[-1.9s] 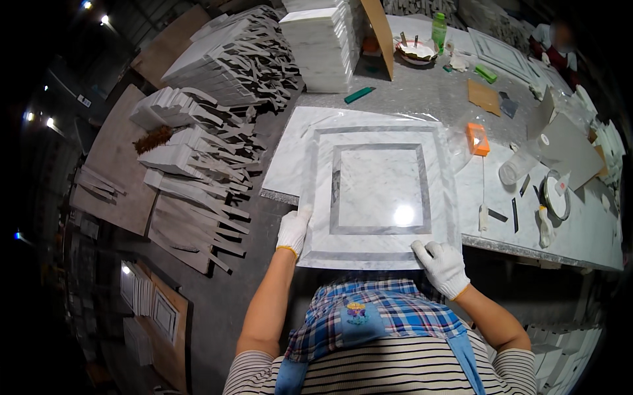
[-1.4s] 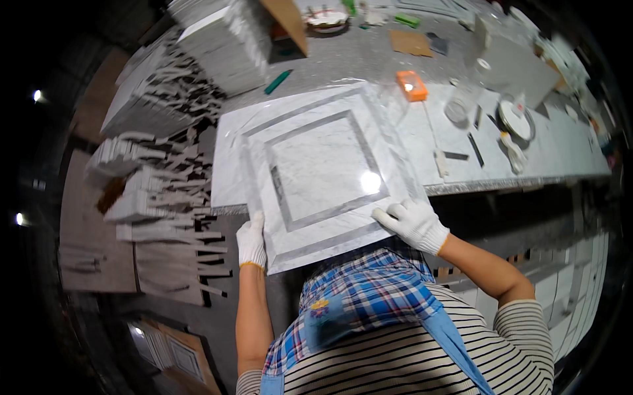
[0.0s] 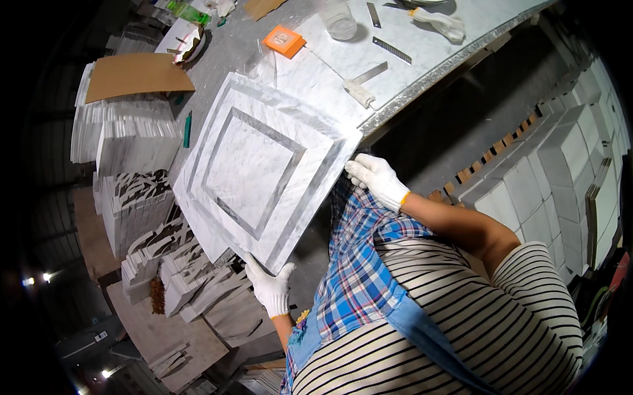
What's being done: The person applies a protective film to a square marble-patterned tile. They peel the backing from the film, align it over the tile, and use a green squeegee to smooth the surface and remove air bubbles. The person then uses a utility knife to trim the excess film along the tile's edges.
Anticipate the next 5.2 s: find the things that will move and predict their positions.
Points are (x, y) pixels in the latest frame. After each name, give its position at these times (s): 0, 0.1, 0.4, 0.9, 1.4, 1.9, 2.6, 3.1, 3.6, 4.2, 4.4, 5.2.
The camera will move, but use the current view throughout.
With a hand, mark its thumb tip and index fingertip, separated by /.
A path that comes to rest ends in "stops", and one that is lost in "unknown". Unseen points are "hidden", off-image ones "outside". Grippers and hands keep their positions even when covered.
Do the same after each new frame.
square marble tile with grey inlay frames: (251, 171) (252, 170) (250, 172) (252, 171) (244, 173) (246, 168) (228, 185) (135, 127) (86, 97) stops
brown and white cardboard sheet: hidden hidden hidden hidden hidden hidden hidden (163, 149) (148, 92) (131, 135) (131, 132) (124, 138)
left hand: (292, 268)/(244, 254) (292, 269)/(243, 253) (290, 271)/(241, 260) (292, 267)/(245, 259) (292, 262)/(253, 258) (297, 222)/(261, 213) (276, 220)/(260, 210) (141, 181)/(138, 165) (108, 134)/(105, 118) (93, 140)/(86, 120) (93, 139)/(84, 120) (73, 123)/(70, 117)
right hand: (346, 163)/(350, 176) (347, 166)/(350, 174) (345, 165)/(347, 173) (347, 165)/(345, 172) (351, 157)/(355, 171) (342, 154)/(339, 154) (350, 173)/(342, 157) (179, 36)/(145, 45) (132, 26)/(121, 28) (111, 47)/(96, 54) (113, 45)/(96, 55) (102, 63)/(88, 69)

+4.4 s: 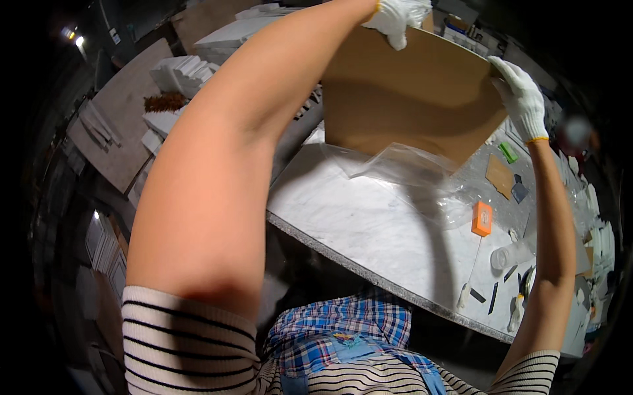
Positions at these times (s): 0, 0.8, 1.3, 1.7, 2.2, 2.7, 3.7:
square marble tile with grey inlay frames: (450, 41) (453, 43) (422, 69) (394, 113) (424, 119) (442, 174) (379, 224)
brown and white cardboard sheet: (408, 99) (407, 97) (418, 120) (537, 96) hidden (557, 124) (520, 122)
left hand: (404, 49)/(419, 32) (430, 23)/(422, 10) (401, 42)/(398, 24) (387, 45)/(387, 35) (384, 44)/(385, 34) (362, 141)/(359, 133) (327, 285)/(336, 273)
right hand: (498, 79)/(493, 59) (494, 78)/(494, 62) (520, 129)/(517, 114) unknown

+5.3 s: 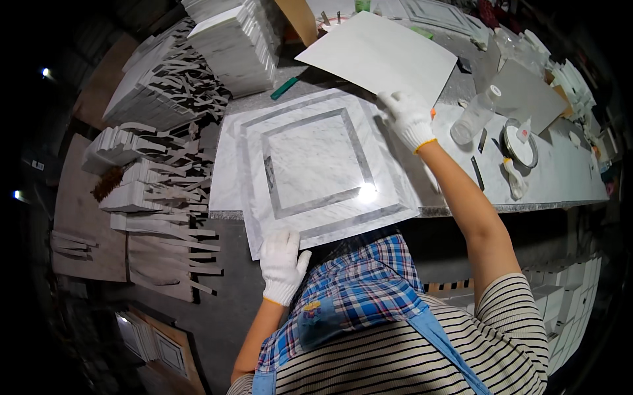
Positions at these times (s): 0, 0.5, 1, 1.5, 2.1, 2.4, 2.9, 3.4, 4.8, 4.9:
square marble tile with grey inlay frames: (316, 161) (316, 160) (313, 161) (304, 177) (298, 181) (295, 184) (292, 182) (293, 187) (285, 190) (277, 192)
clear plastic film: (386, 123) (388, 120) (387, 115) (408, 145) (406, 182) (407, 171) (396, 177) (390, 237) (304, 295) (293, 300)
left hand: (305, 254)/(297, 233) (310, 250)/(308, 221) (303, 236)/(312, 213) (266, 244)/(276, 221) (246, 244)/(237, 237) (272, 251)/(265, 248) (275, 253)/(270, 259) (256, 248)/(249, 252) (199, 221)/(211, 232) (215, 241)/(228, 255)
right hand: (389, 114)/(382, 102) (390, 121)/(389, 119) (390, 125)/(392, 122) (390, 163)/(392, 159) (384, 208)/(388, 203) (389, 184)/(389, 169) (390, 152)/(399, 142) (395, 190)/(409, 190) (323, 285)/(325, 281) (316, 285)/(322, 277)

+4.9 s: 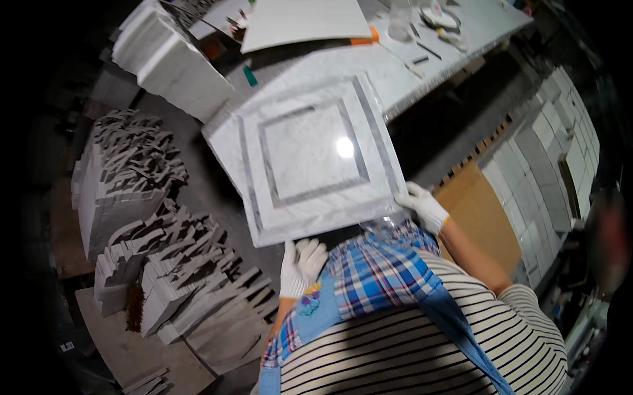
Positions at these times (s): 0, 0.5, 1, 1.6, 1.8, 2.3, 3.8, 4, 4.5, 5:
square marble tile with grey inlay frames: (312, 151) (310, 150) (311, 150) (305, 153) (308, 153) (308, 153) (308, 122) stops
clear plastic film: (388, 227) (387, 222) (415, 141) (434, 139) (426, 149) (390, 143) (354, 194) (347, 208) (444, 180) (440, 177)
left hand: (286, 239)/(306, 241) (305, 216)/(322, 220) (297, 216)/(314, 212) (291, 219)/(308, 215) (298, 215)/(311, 213) (301, 220)/(315, 220) (250, 156)/(248, 169) (264, 166)/(256, 169) (349, 183)/(359, 191) (430, 178)/(429, 152)
right hand: (397, 196)/(394, 190) (406, 207)/(401, 201) (461, 132)/(459, 128) (503, 121)/(493, 120) (472, 126)/(471, 125) (373, 137)/(374, 143) (341, 179)/(340, 187) (341, 194)/(342, 201) (445, 170)/(444, 173) (427, 145)/(421, 143)

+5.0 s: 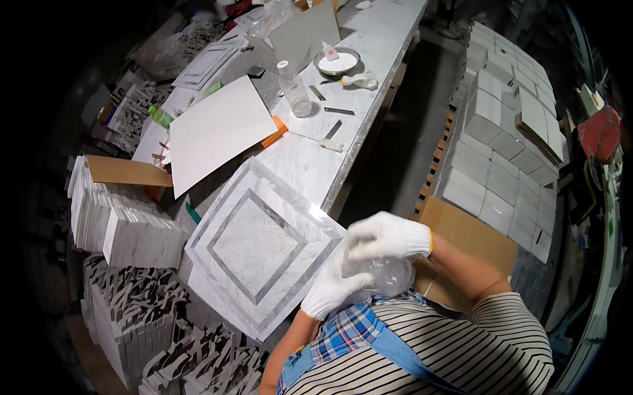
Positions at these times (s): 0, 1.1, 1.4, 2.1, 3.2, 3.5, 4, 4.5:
clear plastic film: (381, 272) (338, 2) outside (290, 18) hidden hidden hidden hidden
flat metal blade: (333, 129) (333, 129) (333, 129) (333, 129) (333, 129) (344, 137) (329, 120) (325, 131)
left hand: (372, 278)/(365, 245) (297, 212)/(300, 212) (296, 211)/(301, 213) (303, 218)/(307, 217) (304, 264)/(304, 262) (291, 283)/(292, 279) (287, 312)/(286, 306) (247, 319)/(245, 317)
right hand: (354, 255)/(350, 248) (338, 5)/outside (276, 2)/outside (273, 47)/(270, 44) (353, 134)/(338, 129) (362, 135)/(352, 131) (343, 121)/(345, 119) (338, 136)/(341, 133)

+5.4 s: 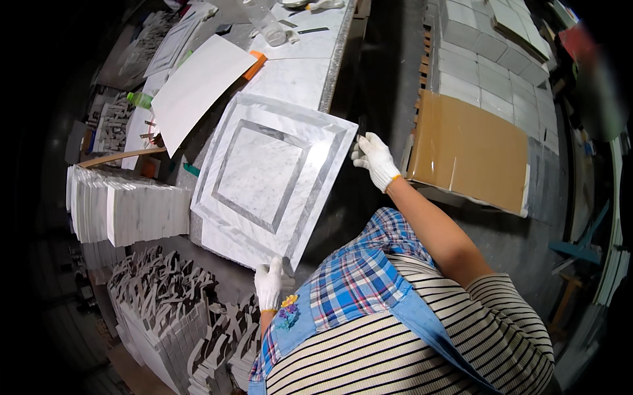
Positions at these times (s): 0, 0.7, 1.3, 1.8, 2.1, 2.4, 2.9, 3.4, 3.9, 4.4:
square marble tile with grey inlay frames: (259, 175) (260, 158) stops
flat metal blade: (358, 139) (339, 111) (335, 97) (337, 97) (337, 97) (334, 104) (332, 118) (327, 146) (324, 184) (320, 218)
left hand: (278, 255)/(276, 269) (306, 234)/(308, 249) (295, 165)/(275, 143) unknown
right hand: (360, 138)/(355, 140) (340, 105)/(336, 106) (336, 96)/(330, 96) (338, 97)/(332, 98) (337, 99)/(331, 102) (337, 105)/(331, 108) (334, 126)/(328, 130) (331, 156)/(326, 162) (328, 194)/(322, 198) (325, 225)/(322, 229)

